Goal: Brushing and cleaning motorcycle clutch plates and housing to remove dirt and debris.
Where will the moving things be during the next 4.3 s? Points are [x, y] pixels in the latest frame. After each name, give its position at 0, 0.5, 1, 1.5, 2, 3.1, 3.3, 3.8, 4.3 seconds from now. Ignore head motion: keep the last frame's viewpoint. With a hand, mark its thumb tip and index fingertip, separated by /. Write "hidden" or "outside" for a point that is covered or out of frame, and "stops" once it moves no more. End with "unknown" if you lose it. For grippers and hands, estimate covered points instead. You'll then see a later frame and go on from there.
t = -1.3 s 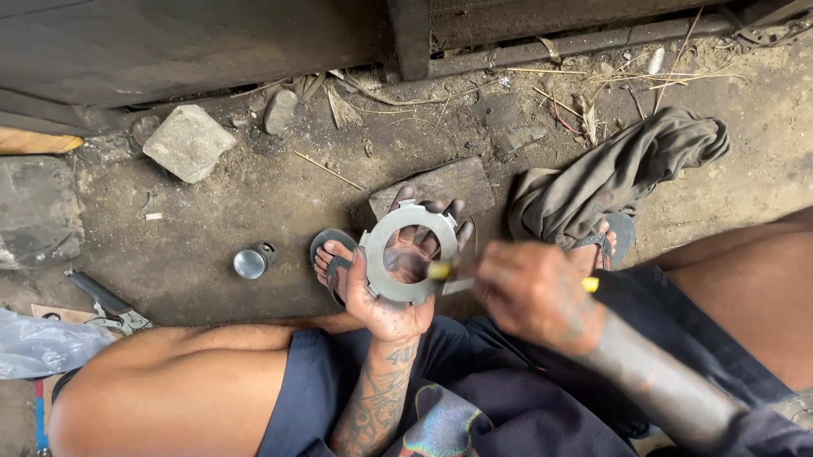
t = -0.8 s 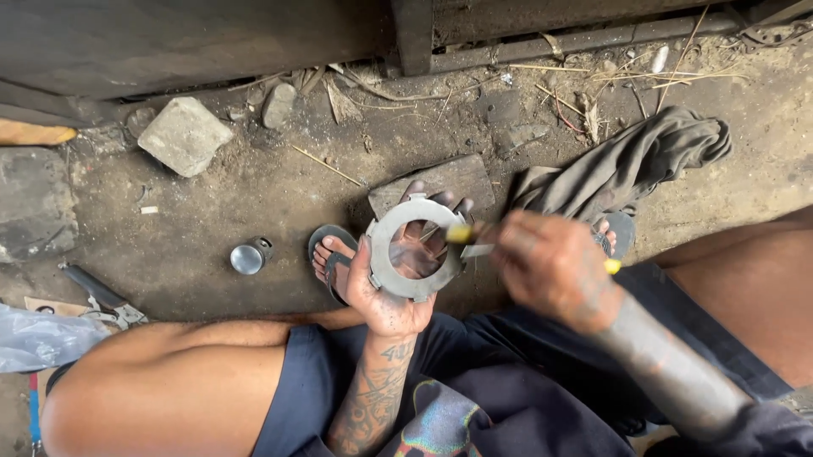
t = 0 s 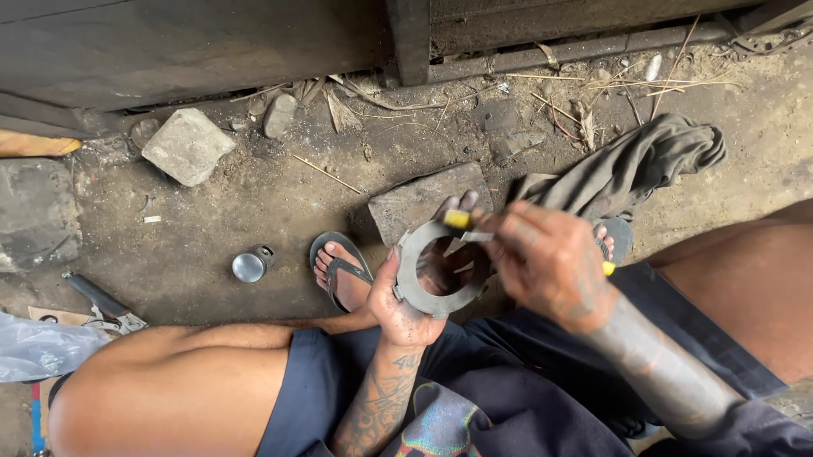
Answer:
metal clutch plate ring: [442, 267] [450, 268] [455, 268] [455, 271] [452, 274] [353, 303] [350, 303] [320, 274] [326, 240]
yellow-handled brush: [527, 244] [522, 251] [505, 272] [519, 262] [498, 296] [526, 231] [462, 205] [456, 213] [453, 216]
white cigarette: [478, 236] [470, 246] [454, 276] [473, 254] [439, 305] [530, 199] [463, 197] [425, 196] hidden
left hand: [395, 254]/[432, 218] [413, 240]/[444, 215] [422, 235]/[475, 209] [386, 239]/[471, 208] [374, 219]/[479, 229] [278, 312]/[348, 230] [268, 303]/[347, 228] [261, 272]/[303, 260] [270, 255]/[308, 266]
right hand: [485, 238]/[485, 241] [473, 247]/[475, 249] [457, 273]/[454, 274] [475, 256]/[474, 256] [444, 296]/[456, 300] [514, 218]/[525, 228] [456, 203]/[459, 200] [444, 199]/[431, 183] [429, 202]/[430, 178]

